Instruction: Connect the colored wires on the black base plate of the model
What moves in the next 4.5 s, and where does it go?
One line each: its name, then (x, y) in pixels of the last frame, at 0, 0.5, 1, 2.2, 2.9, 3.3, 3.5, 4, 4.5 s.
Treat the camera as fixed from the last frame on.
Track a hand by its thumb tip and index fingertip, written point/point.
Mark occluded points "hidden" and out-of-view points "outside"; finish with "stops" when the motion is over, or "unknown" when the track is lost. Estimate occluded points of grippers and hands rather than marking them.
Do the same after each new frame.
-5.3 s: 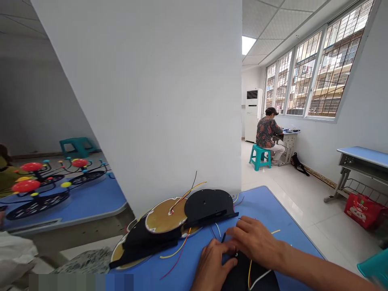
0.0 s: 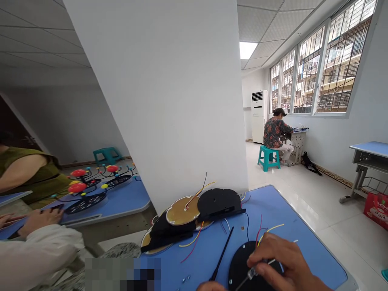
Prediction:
right hand: (259, 266)/(251, 267) (255, 272)/(246, 274) (258, 242)/(252, 245) (262, 237)/(260, 236) (267, 237)/(255, 228) (265, 238)/(254, 228) (266, 239)/(256, 231) (268, 241)/(256, 232) (269, 240)/(257, 228)

